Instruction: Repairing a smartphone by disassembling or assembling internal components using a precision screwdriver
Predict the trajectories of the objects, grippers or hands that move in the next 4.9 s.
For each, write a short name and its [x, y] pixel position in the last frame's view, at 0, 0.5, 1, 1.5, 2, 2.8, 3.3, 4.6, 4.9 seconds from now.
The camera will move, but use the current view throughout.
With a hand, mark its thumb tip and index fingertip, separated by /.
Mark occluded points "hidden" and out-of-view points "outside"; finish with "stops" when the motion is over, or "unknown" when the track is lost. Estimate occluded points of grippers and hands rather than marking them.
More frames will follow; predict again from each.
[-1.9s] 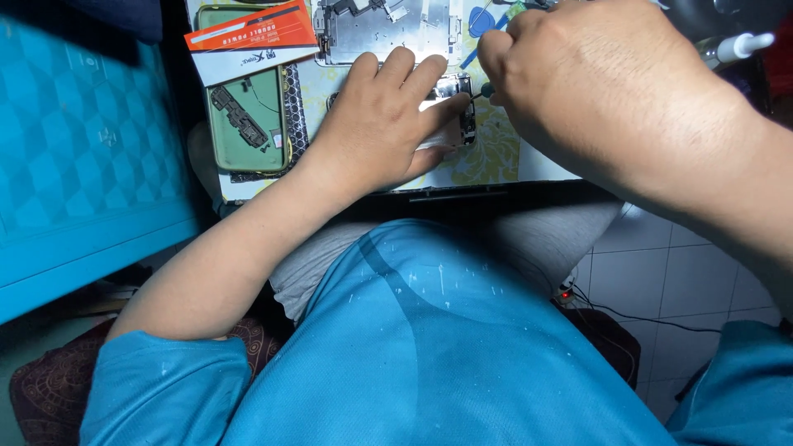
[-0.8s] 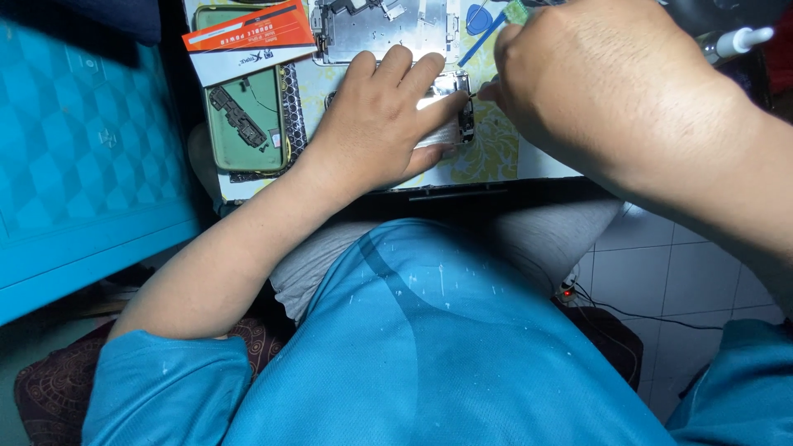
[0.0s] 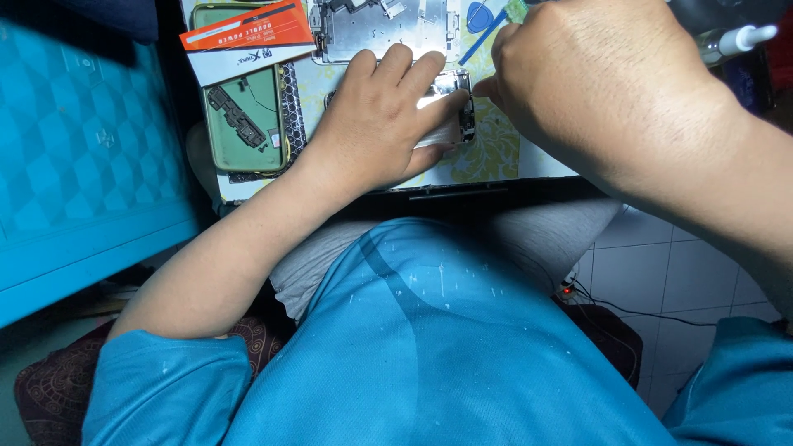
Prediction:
blue precision screwdriver: [485, 83] [486, 84] [488, 85] [484, 86] [569, 51] [569, 57] [579, 58] [588, 101] [586, 101]
left hand: [447, 132]/[452, 82] [451, 127]/[455, 80] [451, 128]/[457, 81] [449, 124]/[456, 79] [455, 137]/[460, 79] [437, 90]/[423, 35] [440, 81]/[430, 24] [480, 107]/[468, 97] [481, 107]/[468, 95]
right hand: [497, 64]/[543, 54] [519, 51]/[514, 28] [547, 61]/[541, 51] [534, 54]/[521, 32] [579, 74]/[588, 31] [571, 75]/[596, 56] [591, 64]/[656, 10] [536, 93]/[654, 34] [537, 98]/[658, 43]

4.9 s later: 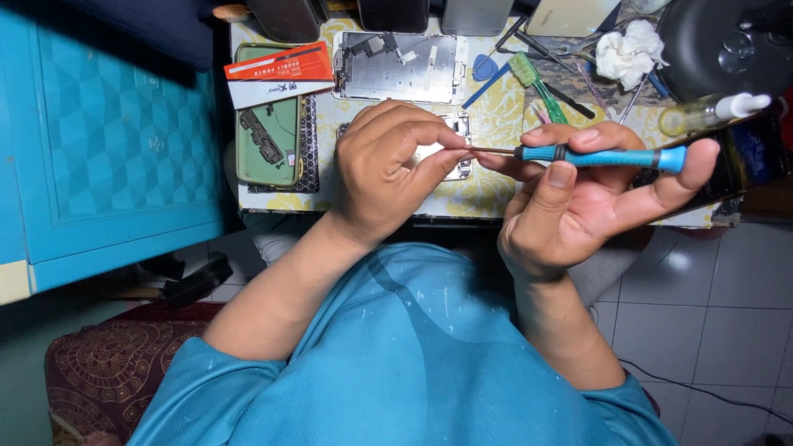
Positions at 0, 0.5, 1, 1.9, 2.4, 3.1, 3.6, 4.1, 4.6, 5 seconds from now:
blue precision screwdriver: [574, 156] [569, 153] [572, 150] [534, 141] [538, 146] [528, 148] [497, 144] [490, 149] stops
left hand: [470, 154]/[455, 144] [466, 154]/[453, 148] [475, 163]/[455, 127] [434, 186]/[458, 152] [435, 187]/[462, 153] [436, 188]/[464, 152] [435, 183]/[465, 148] [432, 186]/[460, 151] stops
right hand: [530, 148]/[640, 110] [534, 155]/[644, 127] [540, 157]/[647, 139] [526, 148]/[589, 116] [531, 152]/[594, 122] [521, 155]/[578, 124] [529, 141]/[508, 116] [521, 143]/[534, 132] [487, 143]/[547, 128] [513, 134]/[533, 113]

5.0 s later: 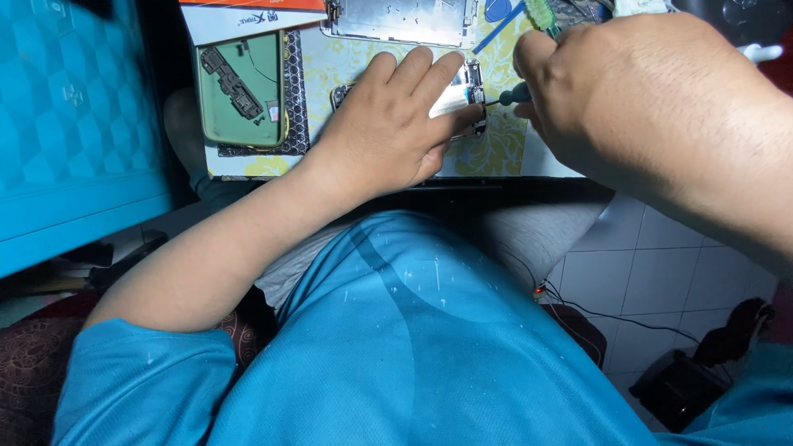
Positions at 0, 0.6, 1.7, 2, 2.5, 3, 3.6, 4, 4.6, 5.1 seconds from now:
blue precision screwdriver: [518, 94] [514, 94] [566, 76] [561, 77] [570, 70] [573, 69] [577, 64] [579, 63] [584, 60] [589, 60]
left hand: [439, 139]/[468, 96] [438, 132]/[472, 91] [440, 124]/[442, 66] [406, 58]/[402, 9] [405, 48]/outside [439, 1]/outside outside outside outside outside
right hand: [549, 70]/[570, 45] [542, 74]/[551, 50] [563, 94]/[589, 73] [549, 94]/[577, 74] [584, 67]/[608, 23] [555, 71]/[650, 7] [563, 63]/[655, 6] [565, 63]/[653, 8] [569, 62]/[653, 5] [573, 62]/[657, 4]

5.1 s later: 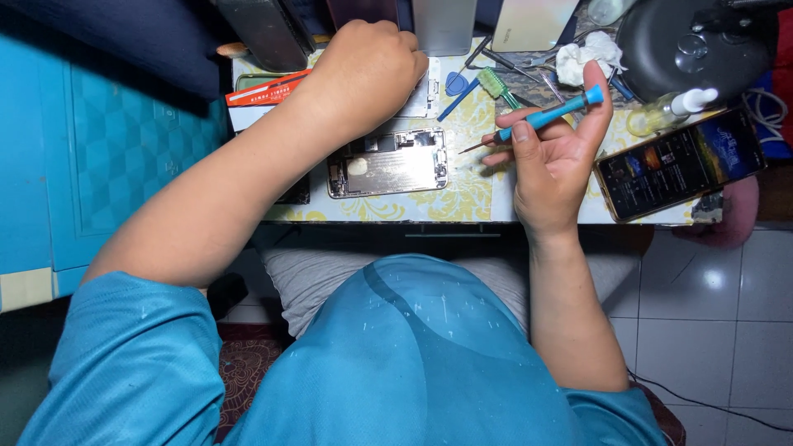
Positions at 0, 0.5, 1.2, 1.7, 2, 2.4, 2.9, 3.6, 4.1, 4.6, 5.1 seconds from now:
blue precision screwdriver: [535, 121] [536, 123] [535, 124] [534, 123] [535, 122] [536, 121] [537, 120] [552, 136] [497, 164] [520, 163] [505, 175]
small metal bracket: hidden hidden hidden hidden hidden hidden hidden [388, 125] [438, 153] hidden hidden
left hand: [404, 66]/[404, 63] [410, 80]/[411, 78] [393, 103]/[388, 103] [400, 106]/[392, 102] [397, 107]/[386, 105] [398, 110]/[390, 105] [395, 108]/[389, 102] [404, 117]/[401, 116] [416, 164]/[427, 166] [387, 140]/[400, 151] [412, 186]/[405, 154]
right hand: [516, 124]/[592, 69] [518, 127]/[595, 70] [518, 125]/[595, 71] [518, 124]/[592, 70] [518, 123]/[596, 70] [519, 123]/[596, 70] [519, 124]/[596, 70] [542, 139]/[584, 83] [450, 166]/[457, 149] [492, 155]/[495, 161] [481, 177]/[476, 175]

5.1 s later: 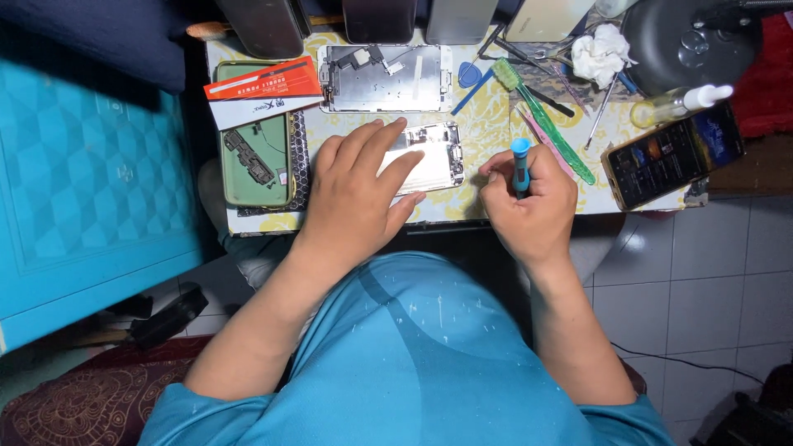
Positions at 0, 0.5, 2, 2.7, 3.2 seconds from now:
blue precision screwdriver: [522, 173] [480, 173] [567, 153] [515, 158] [463, 155]
opened smartphone chassis: [398, 160] [392, 166] [392, 166] [389, 165] [386, 170]
right hand: [495, 176]/[491, 174] [467, 161]/[465, 173] [541, 143]/[528, 148] [486, 162]/[480, 134] [459, 170]/[455, 148]

